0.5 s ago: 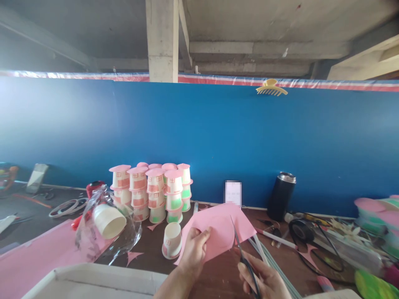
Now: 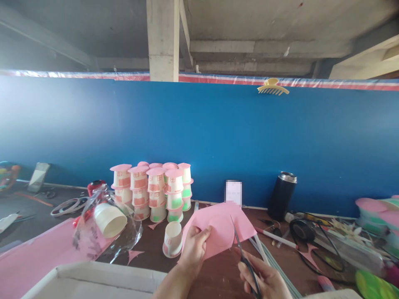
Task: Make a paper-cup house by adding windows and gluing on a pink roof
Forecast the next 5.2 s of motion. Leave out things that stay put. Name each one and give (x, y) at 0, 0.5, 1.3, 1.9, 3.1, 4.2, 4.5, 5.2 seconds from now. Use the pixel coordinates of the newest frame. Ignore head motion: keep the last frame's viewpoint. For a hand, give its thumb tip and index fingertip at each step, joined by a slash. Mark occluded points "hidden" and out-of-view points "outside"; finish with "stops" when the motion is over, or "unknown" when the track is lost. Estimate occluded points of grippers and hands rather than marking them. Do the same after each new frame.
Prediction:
right hand: (239, 261)/(232, 248) (238, 262)/(232, 249) (239, 263)/(233, 249) (238, 262)/(230, 253) (237, 264)/(230, 261) (236, 264)/(237, 274) (236, 264)/(239, 276) (236, 266)/(235, 272)

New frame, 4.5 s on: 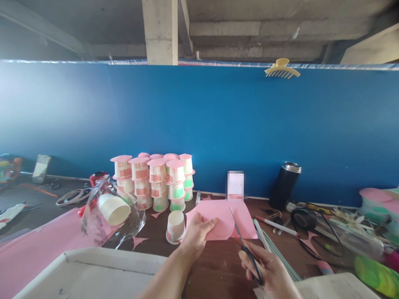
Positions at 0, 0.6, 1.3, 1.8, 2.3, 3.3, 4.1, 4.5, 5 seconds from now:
left hand: (218, 217)/(211, 218) (218, 216)/(215, 211) (217, 216)/(213, 212) (219, 220)/(215, 223) (220, 220)/(219, 219) (219, 219)/(215, 217) (215, 217)/(211, 216) (216, 218)/(210, 216) (216, 220)/(208, 220)
right hand: (238, 251)/(241, 261) (239, 252)/(238, 258) (237, 251)/(240, 263) (236, 251)/(238, 262) (239, 251)/(240, 262) (236, 252)/(240, 265) (235, 256)/(237, 264) (236, 257)/(231, 232) (238, 262)/(237, 265)

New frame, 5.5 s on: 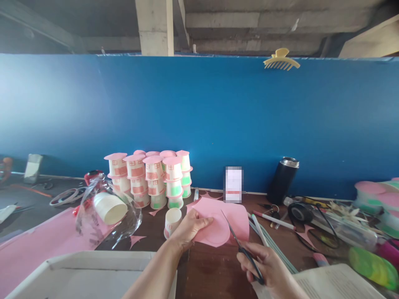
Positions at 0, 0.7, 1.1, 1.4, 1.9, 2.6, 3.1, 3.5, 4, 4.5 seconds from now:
pink paper sheet: (218, 219) (218, 220) (218, 220) (218, 221) (220, 224) (220, 224) (220, 224) (220, 224) (236, 209) (229, 212)
black-handled scissors: (240, 247) (240, 247) (241, 248) (241, 249) (241, 251) (241, 250) (241, 250) (242, 251) (251, 232) (242, 239)
left hand: (214, 217)/(208, 217) (213, 217)/(209, 216) (213, 218)/(208, 219) (213, 219)/(203, 218) (215, 222)/(206, 220) (215, 222)/(204, 220) (215, 222)/(209, 218) (214, 222)/(212, 215) (211, 208)/(217, 209) (224, 217)/(223, 220)
right hand: (235, 253)/(240, 265) (237, 258)/(245, 267) (238, 258)/(247, 267) (239, 260)/(248, 269) (236, 257)/(247, 269) (237, 257)/(248, 269) (238, 259)/(249, 270) (239, 260)/(250, 270) (246, 233)/(245, 247) (236, 241)/(233, 245)

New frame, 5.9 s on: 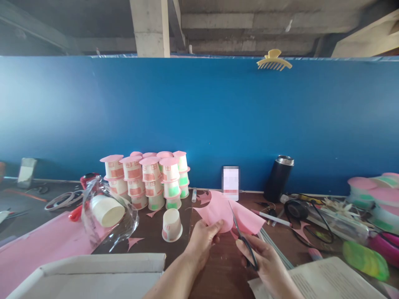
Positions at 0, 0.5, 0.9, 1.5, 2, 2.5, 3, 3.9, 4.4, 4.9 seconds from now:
left hand: (225, 219)/(223, 224) (225, 218)/(223, 222) (223, 217)/(221, 222) (221, 216)/(218, 220) (221, 215)/(217, 220) (220, 215)/(216, 219) (220, 215)/(216, 219) (218, 213)/(214, 218) (216, 212)/(212, 216) (213, 210)/(214, 212)
right hand: (236, 239)/(231, 242) (236, 238)/(232, 241) (237, 237)/(234, 245) (236, 239)/(231, 234) (236, 239)/(231, 237) (234, 241)/(234, 246) (234, 241)/(235, 248) (232, 242)/(241, 256) (232, 242)/(242, 258) (229, 244)/(238, 258)

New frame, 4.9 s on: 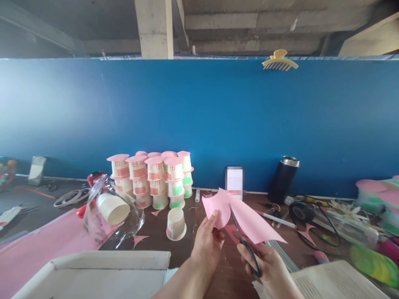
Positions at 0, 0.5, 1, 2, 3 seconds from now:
left hand: (217, 210)/(218, 212) (221, 214)/(225, 221) unknown
right hand: (234, 244)/(242, 258) (235, 244)/(232, 249) (231, 248)/(237, 260) (237, 243)/(244, 263) (236, 249)/(249, 267)

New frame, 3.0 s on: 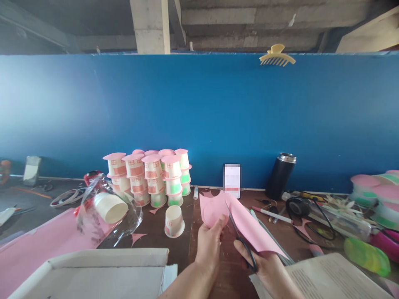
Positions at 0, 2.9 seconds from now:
left hand: (225, 214)/(224, 225) (216, 210)/(216, 216)

